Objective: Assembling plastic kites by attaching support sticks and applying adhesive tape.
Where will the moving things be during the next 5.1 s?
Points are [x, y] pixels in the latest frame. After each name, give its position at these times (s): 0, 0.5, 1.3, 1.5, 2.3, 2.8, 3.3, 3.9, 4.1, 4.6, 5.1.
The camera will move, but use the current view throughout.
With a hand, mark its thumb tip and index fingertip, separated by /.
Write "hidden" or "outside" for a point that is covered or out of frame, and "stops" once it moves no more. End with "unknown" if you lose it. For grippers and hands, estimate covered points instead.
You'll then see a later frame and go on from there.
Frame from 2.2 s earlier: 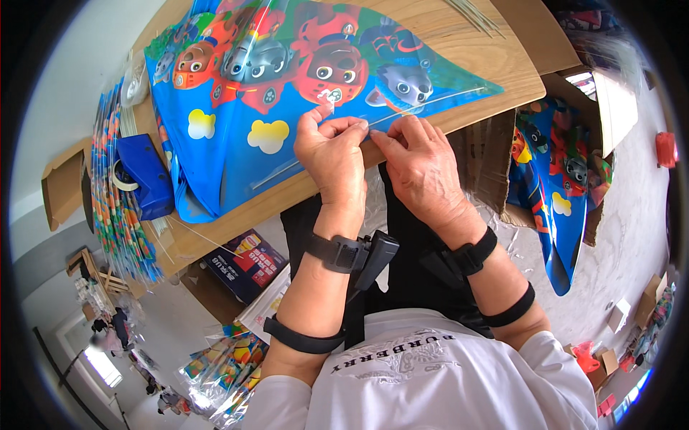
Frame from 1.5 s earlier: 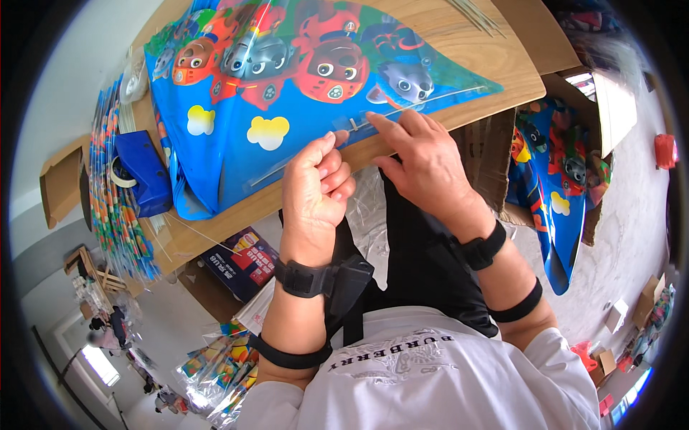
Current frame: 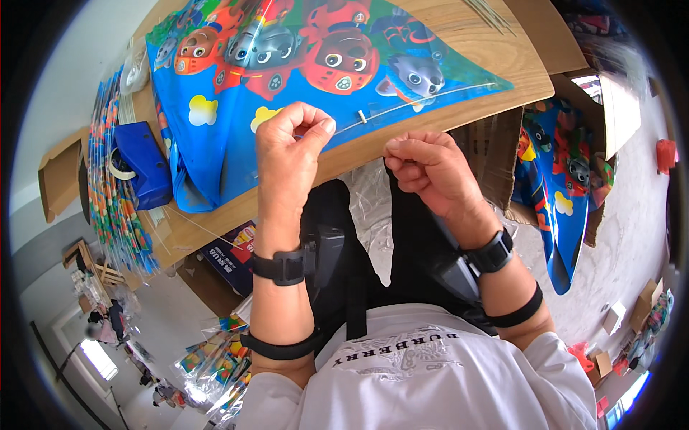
blue cartoon kite sheet: [301, 82] [301, 82] [301, 82] [301, 82] [300, 80] [301, 70] [238, 39] [197, 89] stops
thin support stick with connector: [369, 118] [369, 118] [369, 118] [369, 118] [370, 118] [365, 106] [195, 69] hidden hidden hidden hidden
thin support stick with connector: hidden hidden hidden hidden hidden hidden hidden outside [319, 42] [349, 109] [359, 125]
small clear tape piece: [337, 127] [354, 118] [352, 119] [352, 119] hidden hidden hidden hidden hidden hidden hidden
left hand: [333, 120]/[332, 124] [347, 115]/[347, 115] [351, 119]/[348, 114] [343, 122]/[339, 111] [366, 162]/[342, 113] [331, 145]/[314, 108] [204, 113]/[194, 113] [295, 84]/[293, 79] [348, 123]/[347, 122] [283, 172]/[282, 171] [272, 169]/[273, 167]
right hand: [394, 149]/[394, 159] [389, 155]/[395, 159] [380, 157]/[366, 137] [381, 159]/[366, 139] [463, 104]/[462, 94] [473, 58]/[477, 56] [467, 4]/[472, 4] [414, 48]/[416, 57] [358, 144]/[359, 151] [384, 110]/[381, 89] [380, 118]/[380, 114]

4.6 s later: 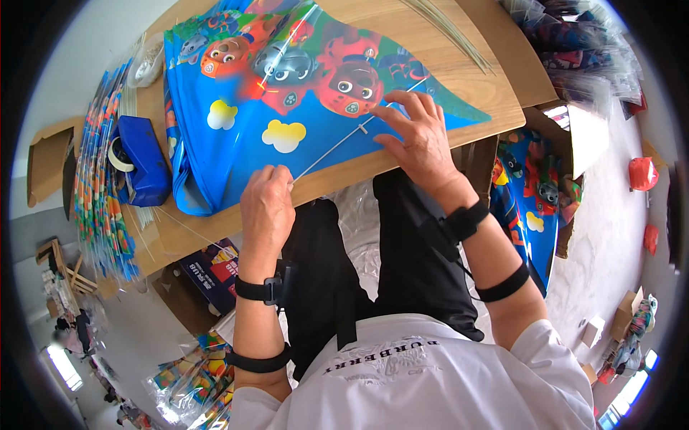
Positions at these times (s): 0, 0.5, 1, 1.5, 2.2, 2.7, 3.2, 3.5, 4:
thin support stick with connector: [355, 131] [362, 146] [363, 143] [361, 148] [367, 146] [372, 145] [363, 145] [352, 150] [352, 150]
right hand: [384, 135]/[384, 116] [379, 142]/[380, 138] [376, 143]/[379, 136] [379, 146]/[381, 142] [375, 146]/[377, 143] [374, 147]/[377, 145] [393, 141]/[393, 134] [343, 192]/[344, 188] [221, 237]/[227, 234]

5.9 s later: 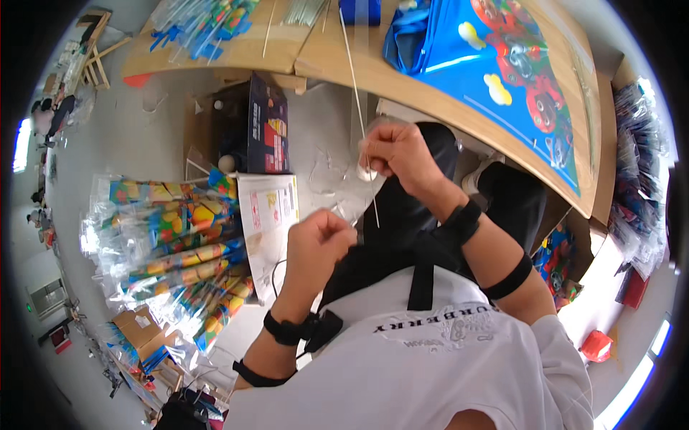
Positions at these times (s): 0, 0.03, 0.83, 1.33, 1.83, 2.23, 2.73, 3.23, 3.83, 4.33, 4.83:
long clear tape strip: [361, 193] [360, 189] [352, 93] [345, 104] [362, 110] [503, 168] [539, 156] [537, 156] [537, 153] [533, 147] [527, 146]
left hand: [349, 226]/[347, 228] [348, 231]/[346, 233] [336, 245]/[334, 243] [326, 241]/[324, 242] [295, 230]/[293, 228] [352, 172]/[352, 168] [436, 98]/[435, 99] [421, 105]/[421, 105] [428, 98]/[427, 97] [435, 89]/[433, 89] [441, 92]/[436, 91]
right hand: [364, 138]/[369, 147] [362, 137]/[367, 146] outside/[372, 1] [366, 8]/[367, 12] [431, 23]/[439, 25] [570, 188]/[572, 193] stops

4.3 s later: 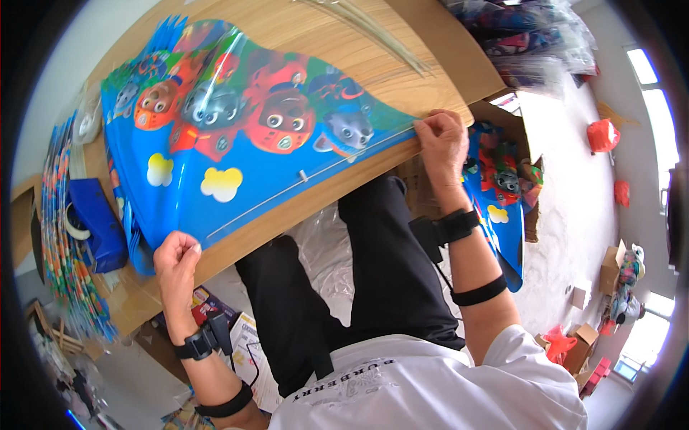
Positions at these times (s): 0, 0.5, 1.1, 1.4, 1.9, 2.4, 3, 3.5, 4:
left hand: [197, 245]/[195, 250] [206, 233]/[204, 235] [210, 231]/[204, 235] [209, 231]/[198, 235] [176, 264]/[171, 271] [99, 247]/[100, 249] [104, 260]/[103, 260] [118, 251]/[117, 255] [126, 248]/[125, 248]
right hand: [420, 125]/[426, 126] [425, 120]/[433, 121] [427, 119]/[435, 120] [429, 118]/[439, 117] [443, 120]/[446, 113] [271, 240]/[269, 238] [265, 229]/[266, 228] stops

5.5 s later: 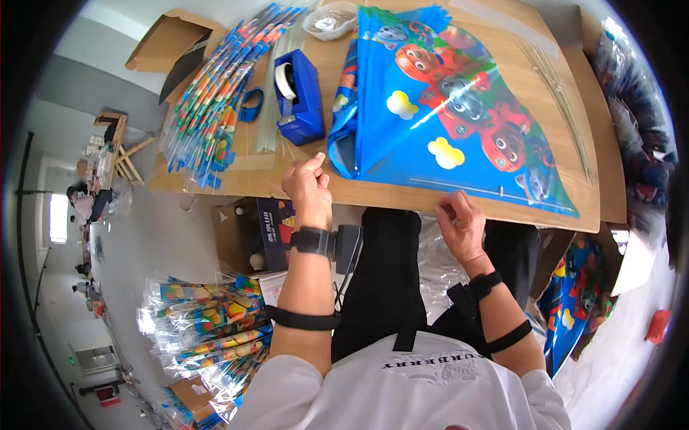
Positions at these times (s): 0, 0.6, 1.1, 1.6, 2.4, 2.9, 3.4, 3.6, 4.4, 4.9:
small clear tape piece: hidden [501, 164] [493, 166] [492, 167] [495, 163] [487, 181] [487, 183] [487, 184] [485, 186] hidden
small clear tape piece: [324, 154] [512, 190] [507, 190] [505, 192] [504, 194] hidden hidden hidden hidden hidden
left hand: [319, 153]/[308, 161] [509, 190]/[490, 170] [504, 191]/[488, 171] [502, 191]/[488, 172] [499, 192]/[493, 169] [481, 184]/[482, 187] [482, 187]/[482, 189] [481, 188]/[483, 190] [482, 194]/[479, 187] [483, 220]/[490, 183]
right hand: [443, 209]/[446, 208] [516, 243]/[520, 241] [515, 231]/[520, 231] [514, 226]/[519, 213] [508, 225]/[510, 205] [502, 226]/[512, 196] [498, 225]/[498, 207] stops

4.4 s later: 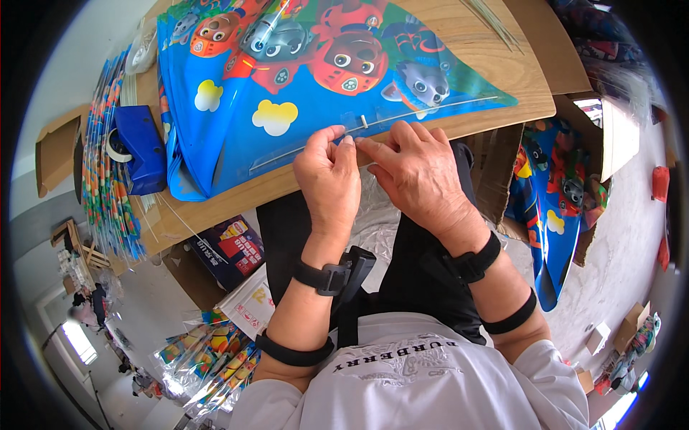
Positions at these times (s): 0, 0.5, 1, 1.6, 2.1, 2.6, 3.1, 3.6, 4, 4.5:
blue cartoon kite sheet: [306, 84] [306, 84] [306, 85] [307, 74] [257, 30] [206, 79] stops
thin support stick with connector: [370, 124] [370, 124] [372, 124] [375, 110] [210, 55] hidden hidden hidden hidden hidden
thin support stick with connector: hidden hidden hidden hidden hidden outside [338, 89] [355, 123] [350, 132] [369, 127]
long clear tape strip: [370, 124] [370, 124] [372, 124] [375, 110] [210, 55] hidden hidden hidden hidden hidden
left hand: [347, 137]/[343, 128] [367, 167]/[351, 118] [353, 172]/[335, 121] [286, 158]/[282, 145] [216, 121]/[209, 127] [283, 88]/[281, 88] [307, 180]/[304, 174] [255, 181]/[251, 177] [248, 180]/[244, 175] [270, 168]/[267, 163]
right hand: [380, 165]/[368, 147] [386, 164]/[374, 148] [487, 108]/[488, 97] [496, 68]/[495, 65] [477, 24]/[484, 26] [416, 58]/[424, 68] [361, 163]/[368, 161] [393, 109]/[390, 104] [384, 122]/[386, 120] [380, 127]/[380, 123]

